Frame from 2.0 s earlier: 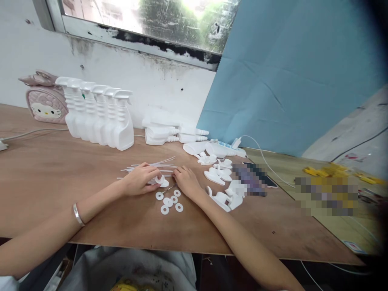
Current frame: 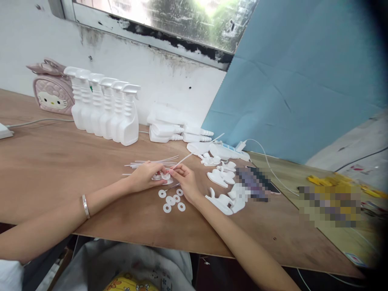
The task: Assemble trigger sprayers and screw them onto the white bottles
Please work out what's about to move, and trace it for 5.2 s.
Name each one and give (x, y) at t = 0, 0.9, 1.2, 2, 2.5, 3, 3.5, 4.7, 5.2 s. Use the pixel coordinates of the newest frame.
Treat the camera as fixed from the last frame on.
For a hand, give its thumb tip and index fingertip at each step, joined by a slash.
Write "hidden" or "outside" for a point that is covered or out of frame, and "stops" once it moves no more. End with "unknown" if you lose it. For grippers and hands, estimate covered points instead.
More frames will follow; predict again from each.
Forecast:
white trigger sprayer head: (162, 176) (162, 177) (162, 176) (161, 176) (160, 175) (160, 175) (193, 159) (231, 159) (225, 159)
thin white dip tube: (195, 150) (195, 146) (191, 143) (182, 140) (176, 140) (185, 143) (176, 117) (196, 136) (192, 139)
white plastic bottle: (165, 129) (165, 129) (165, 129) (165, 129) (165, 129) (165, 129) (165, 129) hidden (132, 129)
left hand: (167, 181)/(164, 175) (167, 181)/(164, 176) (167, 180)/(162, 177) (167, 180)/(161, 176) (167, 180)/(160, 177) (166, 179)/(162, 176) (187, 152)/(185, 144) unknown
right hand: (171, 171)/(172, 170) (169, 171)/(170, 172) (168, 171)/(167, 171) (168, 169)/(166, 172) (167, 170)/(166, 174) (168, 171)/(167, 168) (201, 155)/(195, 153) (235, 150)/(235, 153) (228, 150)/(227, 151)

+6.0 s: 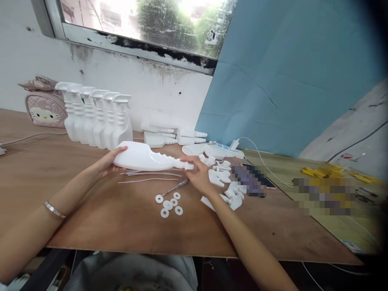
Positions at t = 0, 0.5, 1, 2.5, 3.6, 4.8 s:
white trigger sprayer head: (190, 166) (189, 169) (189, 166) (188, 178) (210, 160) (204, 163)
white plastic bottle: (144, 158) (146, 156) (144, 158) (139, 161) (159, 175) (157, 163)
left hand: (129, 149)/(130, 150) (130, 151)/(132, 153) (128, 155)/(134, 150) (125, 165)/(120, 151) (148, 170)/(153, 176) (142, 171)/(142, 151)
right hand: (183, 167)/(182, 160) (183, 163)/(182, 166) (183, 163)/(183, 164) (181, 161)/(176, 167) (197, 159)/(190, 153) (177, 171)/(182, 153)

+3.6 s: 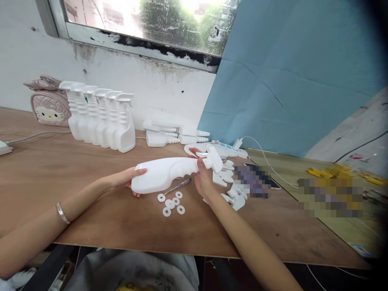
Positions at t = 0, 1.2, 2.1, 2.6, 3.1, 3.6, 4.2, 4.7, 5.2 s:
white trigger sprayer head: (212, 159) (206, 163) (44, 89) (40, 86) stops
white plastic bottle: (161, 174) (158, 162) (52, 130) (58, 127) stops
white trigger sprayer head: (218, 179) (218, 179) (218, 179) (218, 179) (218, 179) (209, 175) (202, 171) (168, 175) (161, 185)
white ring washer: (161, 197) (161, 197) (161, 197) (161, 197) (161, 197) (161, 197) (161, 197) (162, 189) (161, 182)
left hand: (150, 169)/(155, 175) (144, 170)/(144, 150) (59, 142)/(48, 142) (67, 138)/(50, 149) unknown
right hand: (199, 158)/(192, 152) (178, 170)/(184, 152) (164, 180)/(164, 168) (163, 182)/(163, 172) (192, 165)/(191, 163) (211, 170)/(212, 167) (207, 174)/(202, 167) (170, 182)/(166, 173) (161, 190)/(159, 172)

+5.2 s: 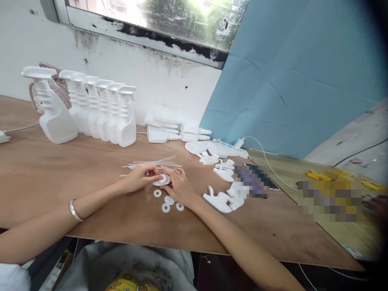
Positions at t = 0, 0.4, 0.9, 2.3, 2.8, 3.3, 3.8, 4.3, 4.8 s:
left hand: (163, 176)/(156, 179) (163, 177)/(155, 180) (163, 178)/(156, 178) (162, 182)/(159, 181) stops
right hand: (161, 186)/(160, 168) (161, 186)/(159, 171) (162, 185)/(162, 176) (162, 185)/(162, 180) (162, 185)/(162, 182) (161, 186)/(163, 183) (162, 186)/(164, 176) stops

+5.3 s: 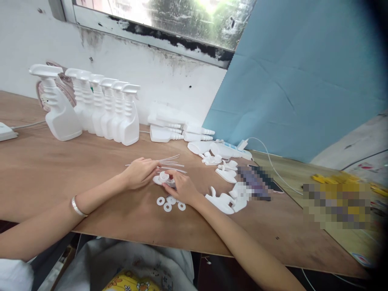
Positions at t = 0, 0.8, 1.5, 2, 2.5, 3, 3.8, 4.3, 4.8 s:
white trigger sprayer head: (163, 179) (163, 180) (163, 180) (163, 180) (161, 180) (163, 181) (164, 181) (163, 179) (167, 168)
thin white dip tube: (159, 162) (159, 153) (150, 144) (140, 134) (143, 141) (164, 147) (162, 146) (163, 144) (143, 132)
left hand: (158, 171)/(159, 170) (155, 159)/(155, 156) (159, 163)/(156, 161) (160, 163)/(158, 161) (163, 170)/(162, 167) (166, 171)/(166, 173) (165, 172)/(163, 175) (165, 173)/(166, 172) (166, 173)/(162, 166)
right hand: (165, 184)/(165, 174) (165, 184)/(164, 174) (165, 184)/(165, 174) (165, 184)/(164, 170) (164, 184)/(163, 172) (164, 184)/(163, 173) (163, 184)/(163, 175) (166, 184)/(162, 170) (169, 175)/(173, 165)

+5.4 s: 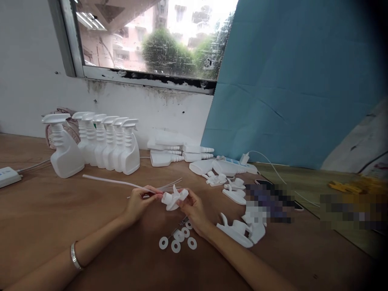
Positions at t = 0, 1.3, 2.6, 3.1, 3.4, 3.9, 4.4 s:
white trigger sprayer head: (175, 198) (193, 192) (208, 186) (210, 187) (209, 186) (192, 189) (189, 198)
thin white dip tube: (121, 183) (167, 167) (180, 161) (176, 167) (177, 169) (179, 190) hidden
white plastic bottle: (164, 159) (164, 159) (129, 166) (133, 173) (136, 178) (141, 185) (144, 191)
left hand: (162, 196)/(161, 196) (161, 189)/(162, 185) (112, 161)/(113, 161) unknown
right hand: (177, 200)/(178, 193) (193, 185)/(191, 186) (207, 178)/(209, 179) (209, 179)/(212, 179) (208, 179)/(212, 179) (185, 194)/(191, 182) (179, 203)/(182, 195)

